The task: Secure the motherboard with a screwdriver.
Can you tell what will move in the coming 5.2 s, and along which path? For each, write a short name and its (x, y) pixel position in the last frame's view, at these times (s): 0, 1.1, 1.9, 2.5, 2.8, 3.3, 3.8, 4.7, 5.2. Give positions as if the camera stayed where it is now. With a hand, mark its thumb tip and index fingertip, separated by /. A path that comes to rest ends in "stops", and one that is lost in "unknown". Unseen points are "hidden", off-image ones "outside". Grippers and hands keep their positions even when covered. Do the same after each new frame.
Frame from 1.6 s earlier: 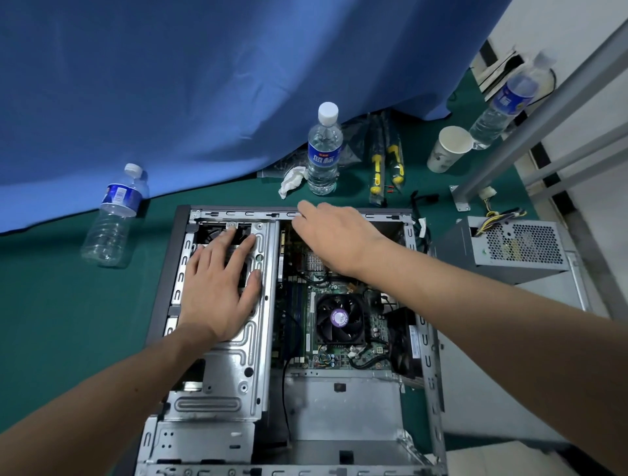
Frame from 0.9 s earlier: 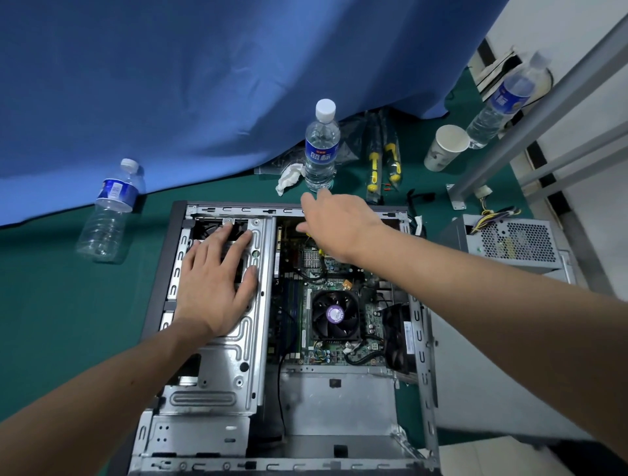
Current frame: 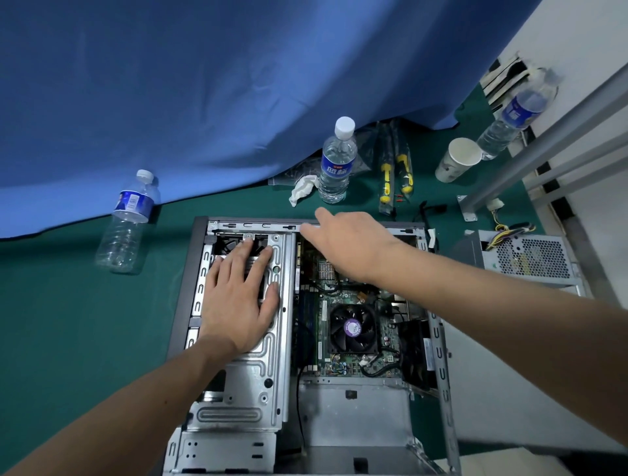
green and yellow screwdriver: hidden hidden (327, 244) (328, 246) (326, 244) (322, 245) (318, 246) (323, 244) (367, 266)
right hand: (337, 236)/(319, 225) (295, 233)/(308, 226) (327, 247)/(326, 236) (331, 244)/(338, 231) (351, 252)/(332, 233) (347, 253)/(325, 235) (331, 247)/(316, 229) (333, 247)/(327, 233) (321, 238)/(335, 231)

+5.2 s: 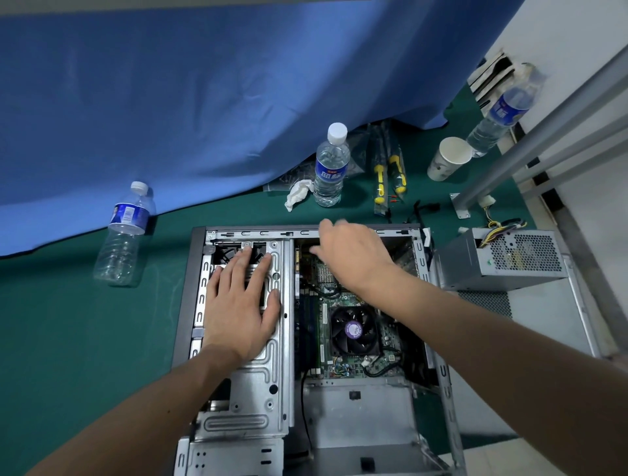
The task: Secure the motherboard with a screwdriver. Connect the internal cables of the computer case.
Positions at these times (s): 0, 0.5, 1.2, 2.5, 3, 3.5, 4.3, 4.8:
green and yellow screwdriver: (366, 269) (420, 293) (468, 373) (508, 370) (476, 419) (376, 404) (272, 386) hidden
small metal screw: hidden hidden hidden hidden (430, 406) (350, 393) hidden hidden
left hand: (272, 289)/(263, 258) (273, 288)/(264, 257) (306, 349)/(282, 297) (358, 353)/(346, 308) (434, 424)/(444, 422) (347, 402)/(353, 399) (256, 381)/(258, 381) (323, 363)/(321, 368)
right hand: (319, 243)/(332, 235) (441, 291)/(435, 299) (453, 392)/(455, 399) (469, 362)/(463, 367) (428, 402)/(423, 406) (357, 396)/(358, 392) (273, 375)/(283, 380) (466, 357)/(462, 349)

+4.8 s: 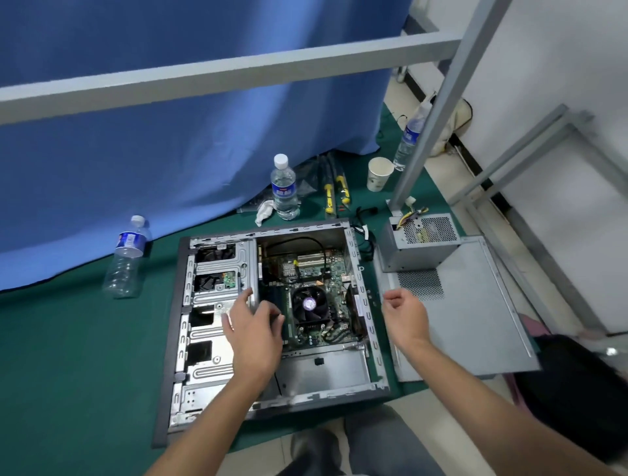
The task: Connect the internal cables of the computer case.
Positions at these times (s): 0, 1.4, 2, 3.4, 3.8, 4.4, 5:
slim silver precision screwdriver: hidden (394, 306) (364, 287) (341, 322) (328, 334) (305, 339) hidden
small metal screw: hidden hidden (344, 291) (324, 318) (305, 330) hidden hidden
left hand: (278, 317)/(276, 319) (335, 328)/(338, 327) (343, 296)/(345, 292) (324, 320)/(326, 319) (306, 331)/(304, 337) (219, 315)/(218, 293) (223, 315)/(219, 291)
right hand: (386, 305)/(383, 300) (388, 313)/(385, 312) (368, 291)/(356, 272) (334, 324)/(318, 317) (312, 332)/(296, 325) (294, 341)/(284, 336) (285, 340)/(286, 345)

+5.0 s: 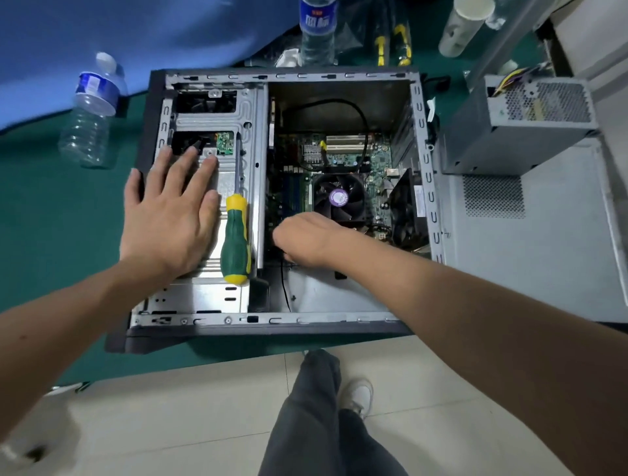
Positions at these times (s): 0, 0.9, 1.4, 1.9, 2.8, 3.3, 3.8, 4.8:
left hand: (211, 190)/(207, 157) (263, 162)/(260, 132) stops
right hand: (299, 242)/(300, 246) (277, 241)/(270, 238) (274, 236)/(267, 237) (253, 237)/(258, 239) (259, 239)/(249, 236) (272, 232)/(267, 237) (266, 235)/(258, 233) (266, 229)/(260, 231)

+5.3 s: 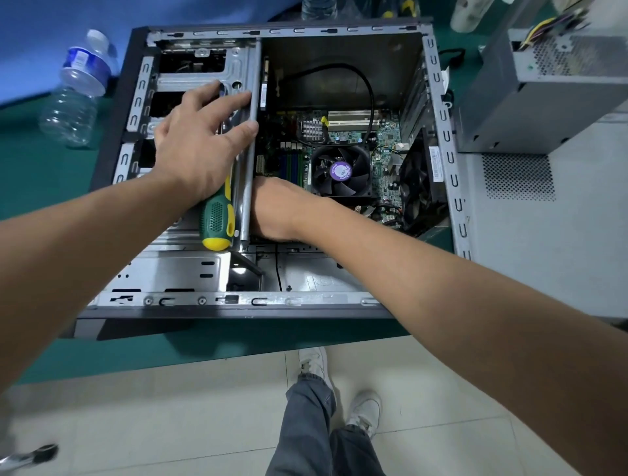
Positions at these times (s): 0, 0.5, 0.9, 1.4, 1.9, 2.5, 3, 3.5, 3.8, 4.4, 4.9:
slim silver precision screwdriver: hidden hidden hidden hidden hidden hidden (304, 161) (377, 133) (505, 147) hidden hidden
left hand: (254, 120)/(250, 90) (253, 119)/(250, 90) (253, 120)/(250, 91) (254, 121)/(250, 93) (254, 121)/(250, 90) (254, 121)/(249, 92) (254, 124)/(249, 91) (253, 126)/(248, 99) stops
right hand: (247, 210)/(244, 216) (251, 211)/(239, 206) (250, 208)/(243, 208) (257, 209)/(246, 208) (256, 205)/(244, 195) (266, 206)/(260, 207) (290, 150)/(288, 161) (391, 144)/(382, 128) (496, 157)/(492, 150) (450, 242)/(436, 235) (445, 103)/(453, 98)

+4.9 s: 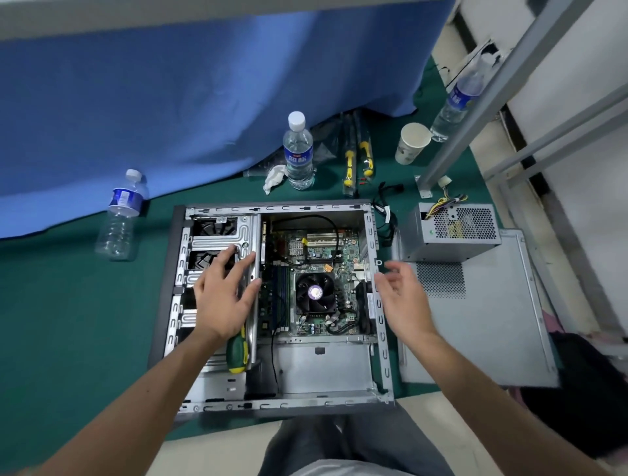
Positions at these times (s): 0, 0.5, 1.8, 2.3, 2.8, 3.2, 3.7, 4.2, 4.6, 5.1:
left hand: (258, 278)/(252, 256) (251, 279)/(252, 253) (274, 190)/(257, 217) (268, 191)/(260, 213) stops
right hand: (374, 270)/(382, 258) (356, 267)/(373, 236) (357, 272)/(373, 239) (358, 273)/(375, 240) (357, 273)/(372, 239) (340, 245)/(336, 250) (342, 247)/(340, 252) (344, 256)/(346, 254) (346, 251)/(340, 251) (344, 254)/(339, 253)

